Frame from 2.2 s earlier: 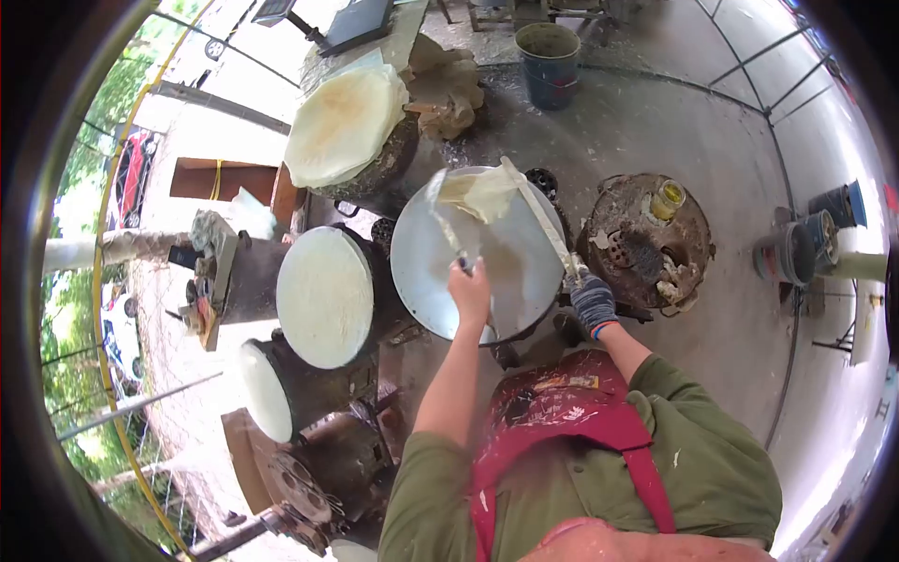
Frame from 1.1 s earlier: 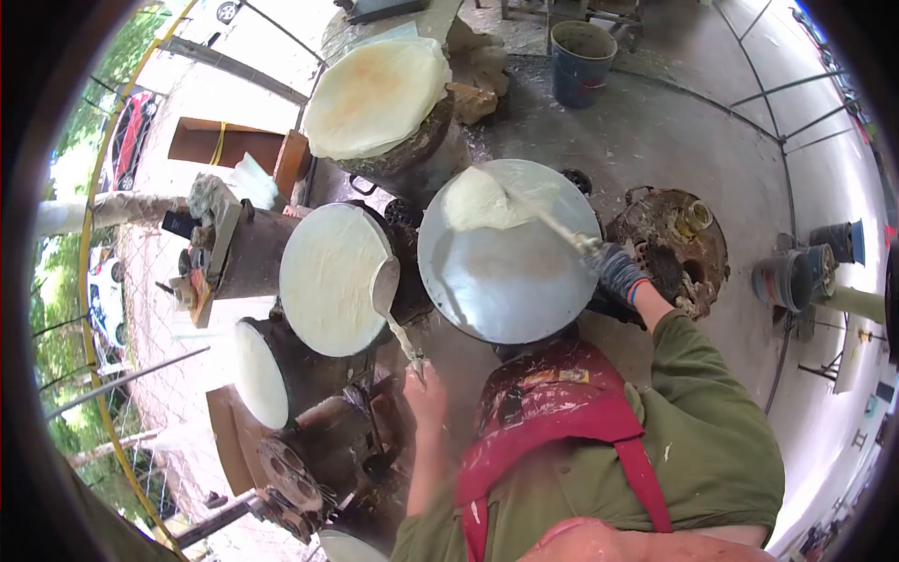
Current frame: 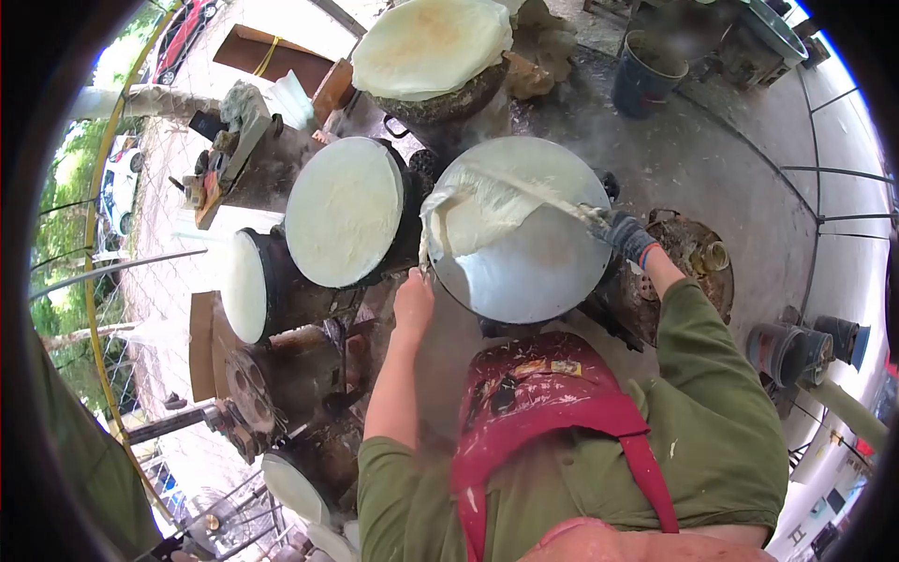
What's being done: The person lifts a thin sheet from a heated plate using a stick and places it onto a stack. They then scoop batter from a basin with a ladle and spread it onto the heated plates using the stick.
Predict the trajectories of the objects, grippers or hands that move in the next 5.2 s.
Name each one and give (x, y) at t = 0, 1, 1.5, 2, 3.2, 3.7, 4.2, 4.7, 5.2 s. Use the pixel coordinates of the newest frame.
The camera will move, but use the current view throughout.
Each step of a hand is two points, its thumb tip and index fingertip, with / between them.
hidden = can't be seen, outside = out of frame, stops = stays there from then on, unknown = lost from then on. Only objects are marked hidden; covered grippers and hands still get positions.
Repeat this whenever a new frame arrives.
metal ladle: (424, 246) (344, 353) (355, 379) (417, 385) (518, 236) (512, 279) (447, 357) (293, 481) (319, 561)
long flat spreading stick: (534, 192) (490, 256) (533, 280) (576, 244) (603, 271) (581, 281) (558, 285) (362, 397) (306, 522)
left hand: (426, 279)/(419, 282) (360, 393)/(365, 390) (383, 414)/(384, 412) (443, 419)/(446, 417) (525, 259)/(527, 269) (525, 293)/(525, 297) (436, 388)/(458, 397) (310, 495)/(317, 497) outside/(330, 561)
right hand: (584, 232)/(582, 219) (485, 313)/(485, 317) (542, 337)/(549, 334) (595, 304)/(597, 300) (623, 309)/(623, 313) (578, 338)/(572, 337) (582, 338)/(585, 332) (414, 421)/(415, 407) (306, 504)/(298, 498)

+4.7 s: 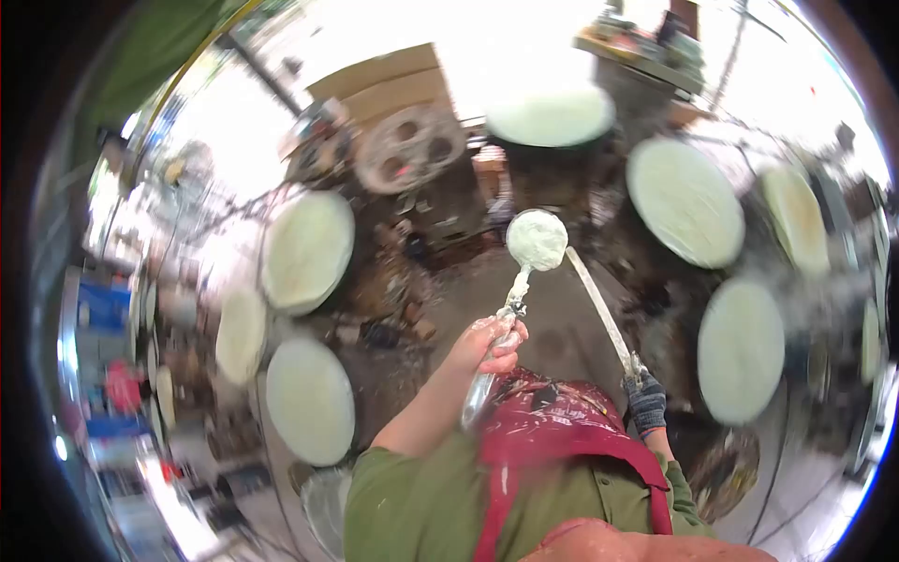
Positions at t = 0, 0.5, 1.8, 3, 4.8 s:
metal ladle: (520, 285) (272, 359) (241, 460) (274, 220) (283, 336)
long flat spreading stick: (601, 309) (301, 300) (165, 302) (311, 185) (291, 227)
thin round pale sheet: (306, 250) (306, 250) (206, 346) (240, 331) (240, 331)
left hand: (509, 321)/(525, 336) (286, 387)/(300, 380) (250, 472)/(256, 463) (284, 219)/(292, 223) (303, 337)/(304, 340)
right hand: (628, 379)/(636, 369) (347, 290)/(343, 273) (178, 311)/(178, 306) (338, 190)/(347, 182) (317, 215)/(320, 222)

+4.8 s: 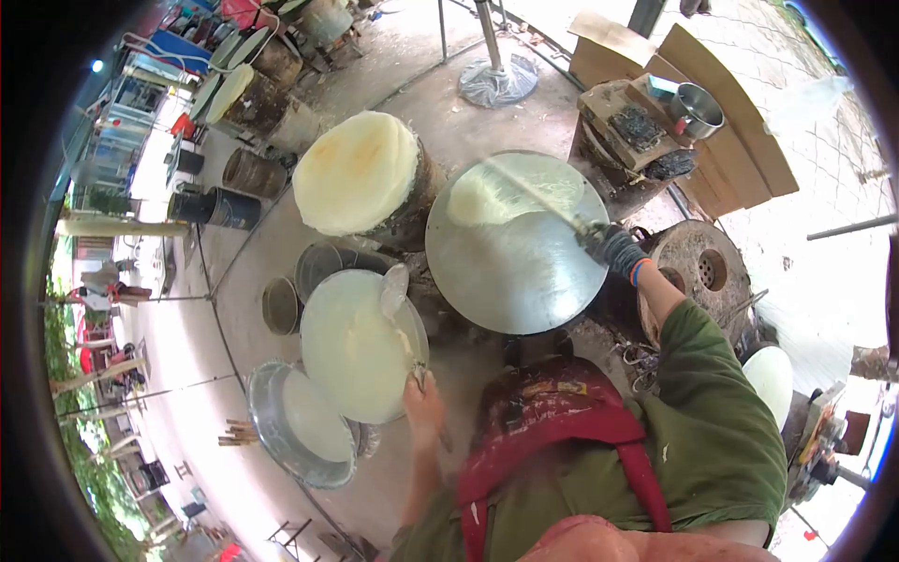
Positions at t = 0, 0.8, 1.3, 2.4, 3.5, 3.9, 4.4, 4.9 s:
metal ladle: (405, 337) (410, 310) (453, 339) (386, 390) (440, 398) (457, 384) (471, 338) (492, 313)
long flat spreading stick: (537, 194) (498, 248) (513, 278) (535, 284) (546, 170) (577, 273) (577, 266) (552, 290)
left hand: (426, 375)/(426, 381) (429, 343)/(425, 351) (458, 378)/(451, 381) (409, 428)/(413, 425) (467, 436)/(470, 438) (479, 424)/(483, 426) (488, 372)/(491, 378) (502, 329)/(502, 336)
right hand: (577, 236)/(569, 243) (564, 251)/(562, 252) (586, 282)/(581, 278) (556, 347)/(560, 340) (581, 205)/(593, 195) (602, 325)/(599, 321) (612, 317)/(607, 309) (573, 349)/(571, 346)

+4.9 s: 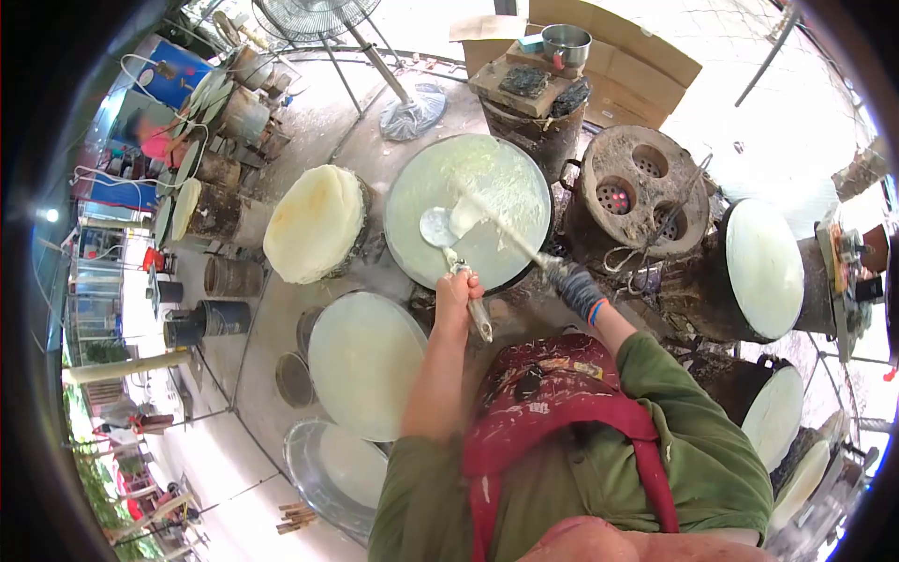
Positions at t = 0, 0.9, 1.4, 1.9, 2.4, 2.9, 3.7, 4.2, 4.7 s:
metal ladle: (452, 259) (437, 289) (729, 348) (810, 409) (806, 374) (805, 368) (738, 466) (436, 543) (357, 458)
long flat spreading stick: (503, 228) (543, 300) (743, 503) (780, 472) (841, 423) hidden (760, 472) (642, 424) (425, 482)
thin round pale sheet: (773, 417) (773, 417) (773, 417) (773, 417) (790, 440) (806, 503) (801, 484) stops
left hand: (467, 269)/(470, 274) (413, 322)/(432, 318) (702, 354)/(711, 374) (801, 416)/(799, 430) (798, 381)/(797, 393) (794, 375)/(793, 387) (718, 495)/(725, 497) (441, 559)/(454, 556) (368, 476)/(368, 475)
right hand: (547, 269)/(546, 271) (567, 351)/(572, 339) (706, 521)/(705, 525) (761, 492)/(760, 491) (807, 467)/(815, 463) unknown

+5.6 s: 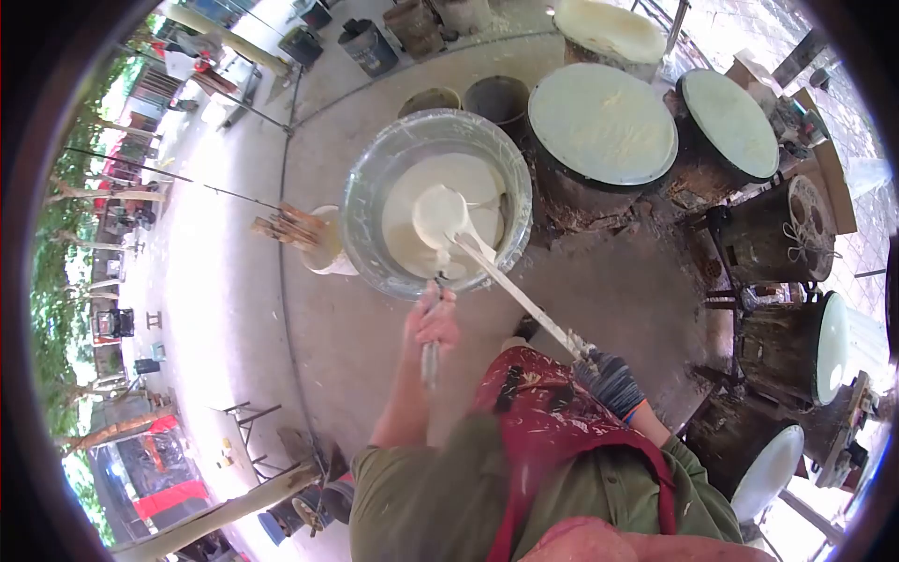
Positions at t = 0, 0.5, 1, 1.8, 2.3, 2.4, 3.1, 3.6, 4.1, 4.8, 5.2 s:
metal ladle: (441, 259) (357, 163) (740, 327) (773, 513) (824, 465) (819, 451) (824, 424) (821, 416) (809, 443) (826, 433) (838, 385)
long flat spreading stick: (520, 296) (646, 239) (751, 411) (746, 523) (753, 510) (765, 493) (774, 490) (772, 479) (776, 502) (791, 478) (764, 475)
left hand: (426, 287)/(441, 294) (361, 178)/(382, 187) (722, 317)/(715, 339) (765, 516)/(761, 511) (820, 458)/(818, 456) (815, 442)/(814, 441) (816, 425)/(813, 420) (812, 420)/(809, 417) (807, 436)/(809, 430) (823, 424)/(821, 422) (833, 379)/(830, 379)
right hand: (579, 371)/(583, 358) (650, 333)/(664, 309) (698, 459)/(707, 454) (730, 516)/(726, 522) (742, 499)/(738, 498) (752, 487)/(747, 489) (747, 502)/(746, 501) (745, 505)/(743, 506) (748, 518)/(754, 519) (791, 461)/(792, 453) (760, 456)/(758, 448)

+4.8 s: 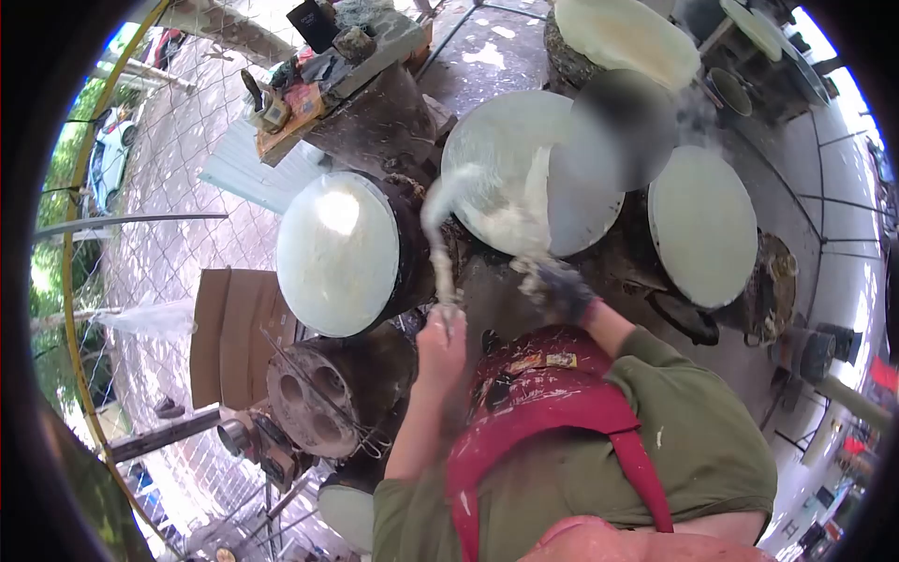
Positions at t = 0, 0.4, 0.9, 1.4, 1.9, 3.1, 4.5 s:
metal ladle: (440, 257) (383, 318) (440, 319) (488, 295) (502, 293) (552, 209) (321, 505)
long flat spreading stick: (538, 204) (555, 212) (580, 206) (590, 210) (554, 139) (575, 237) (372, 220)
left hand: (459, 315)/(457, 310) (404, 358)/(409, 357) (472, 359)/(478, 356) (521, 338)/(521, 334) (531, 330)/(534, 332) (562, 214)/(565, 219) (341, 527)/(344, 517)
right hand: (535, 262)/(524, 267) (553, 261)/(546, 270) (593, 258)/(596, 256) (630, 246)/(633, 243) (615, 200)/(616, 184) (598, 263)/(589, 272) (395, 296)/(399, 294)

